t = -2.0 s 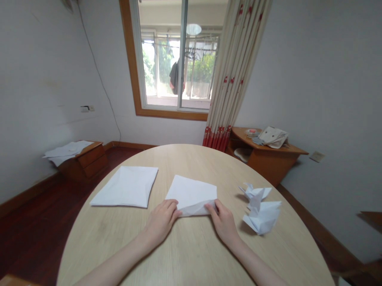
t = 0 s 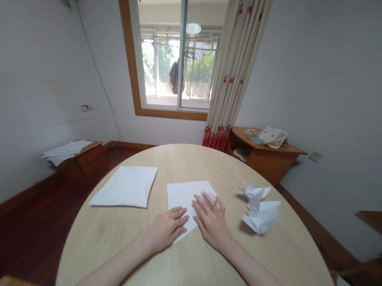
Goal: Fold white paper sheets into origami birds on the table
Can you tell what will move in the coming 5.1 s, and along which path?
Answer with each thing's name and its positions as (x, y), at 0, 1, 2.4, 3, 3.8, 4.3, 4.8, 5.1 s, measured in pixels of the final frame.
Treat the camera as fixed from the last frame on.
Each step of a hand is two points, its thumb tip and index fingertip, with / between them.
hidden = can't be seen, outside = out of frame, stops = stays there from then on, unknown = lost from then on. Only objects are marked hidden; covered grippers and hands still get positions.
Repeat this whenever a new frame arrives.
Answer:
white paper sheet: (187, 204) (183, 205) (179, 204) (179, 204) (179, 204) (179, 204) (181, 202) (184, 201)
left hand: (184, 228)/(191, 219) (186, 232)/(188, 221) (181, 225)/(190, 217) (181, 225)/(190, 217) (181, 225)/(190, 217) (181, 222)/(189, 217) (194, 242)/(190, 212) (186, 240)/(189, 225)
right hand: (193, 215)/(192, 203) (199, 212)/(195, 194) (200, 211)/(202, 219) (200, 223)/(201, 228) (195, 246)/(196, 250) (195, 250)/(198, 254) (201, 217)/(196, 218) (206, 219)/(192, 207)

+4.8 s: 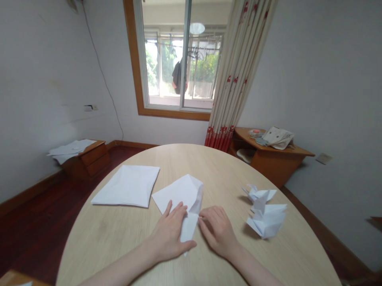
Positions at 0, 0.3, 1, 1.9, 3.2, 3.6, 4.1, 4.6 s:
white paper sheet: (183, 203) (186, 202) (187, 201) (189, 201) (189, 207) (193, 207) stops
left hand: (196, 244)/(191, 214) (187, 242)/(190, 227) (182, 230)/(188, 226) (181, 212)/(180, 199) (184, 222)/(180, 192) (178, 210)/(175, 188) stops
right hand: (203, 219)/(198, 220) (209, 221)/(194, 208) (206, 218)/(198, 216) (201, 214)/(201, 222) (197, 227)/(196, 224) (196, 229)/(189, 228) (196, 230)/(187, 220) (196, 229)/(188, 222)

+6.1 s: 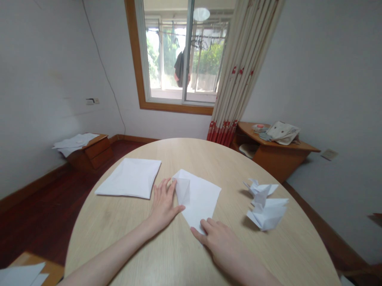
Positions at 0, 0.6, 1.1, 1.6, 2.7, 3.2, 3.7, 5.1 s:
left hand: (181, 203)/(177, 180) (182, 204)/(177, 180) (181, 203)/(177, 180) (182, 203)/(180, 179) (185, 206)/(183, 209) (187, 214)/(181, 213) (186, 214)/(180, 211) (183, 216)/(188, 215)
right hand: (207, 237)/(192, 230) (208, 250)/(198, 241) (203, 240)/(200, 244) (200, 215)/(190, 207) (199, 216)/(189, 207) (198, 215)/(190, 204) (198, 214)/(192, 204) (194, 224)/(191, 209)

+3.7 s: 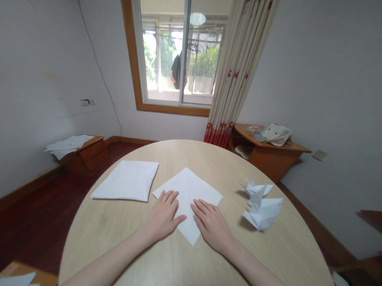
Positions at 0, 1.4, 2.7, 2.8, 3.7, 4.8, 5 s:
white paper sheet: (188, 201) (192, 197) (192, 193) (192, 193) (193, 197) stops
left hand: (185, 216)/(178, 213) (181, 218)/(186, 217) (181, 209)/(183, 211) (180, 207)/(181, 210) (179, 208)/(179, 210) (180, 209)/(180, 213) (181, 211)/(181, 214)
right hand: (196, 216)/(189, 206) (192, 226)/(189, 210) (203, 209)/(202, 195) (203, 209)/(204, 191) (206, 201)/(208, 192) (198, 210)/(193, 200) (197, 211)/(192, 203)

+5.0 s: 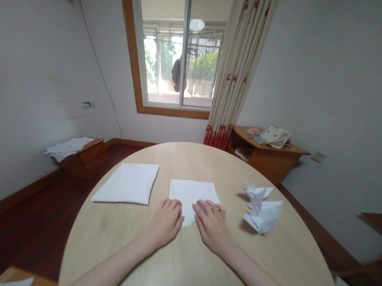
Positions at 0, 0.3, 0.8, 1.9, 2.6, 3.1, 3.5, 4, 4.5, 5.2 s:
white paper sheet: (191, 200) (190, 202) (187, 206) (186, 204) (184, 203) stops
left hand: (182, 214)/(181, 217) (183, 220)/(183, 217) (188, 231)/(191, 221) (189, 231)/(197, 217) (187, 225)/(194, 214) stops
right hand: (198, 214)/(193, 206) (200, 214)/(193, 206) (200, 213)/(193, 205) (204, 209)/(199, 197) (203, 209)/(205, 213) (203, 209)/(205, 216) (203, 213)/(205, 220) (201, 226)/(203, 234) (202, 238)/(202, 248) (199, 246)/(204, 253)

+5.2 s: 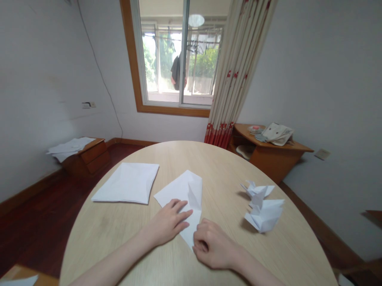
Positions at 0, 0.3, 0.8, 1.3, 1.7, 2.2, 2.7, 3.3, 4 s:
white paper sheet: (183, 201) (184, 201) (187, 201) (189, 199) stops
left hand: (188, 223)/(194, 212) (189, 227)/(192, 214) (191, 232)/(194, 211) (183, 240)/(194, 217) (187, 237)/(193, 211) (181, 208)/(182, 199) (178, 206)/(178, 194) (180, 211)/(188, 208) (181, 210)/(186, 207)
right hand: (199, 245)/(204, 253) (197, 227)/(202, 239) (206, 211)/(199, 203) (205, 210)/(198, 207) (208, 206)/(204, 211) (205, 206)/(204, 212) (202, 212)/(203, 215) (199, 218)/(193, 218) (197, 223)/(187, 217)

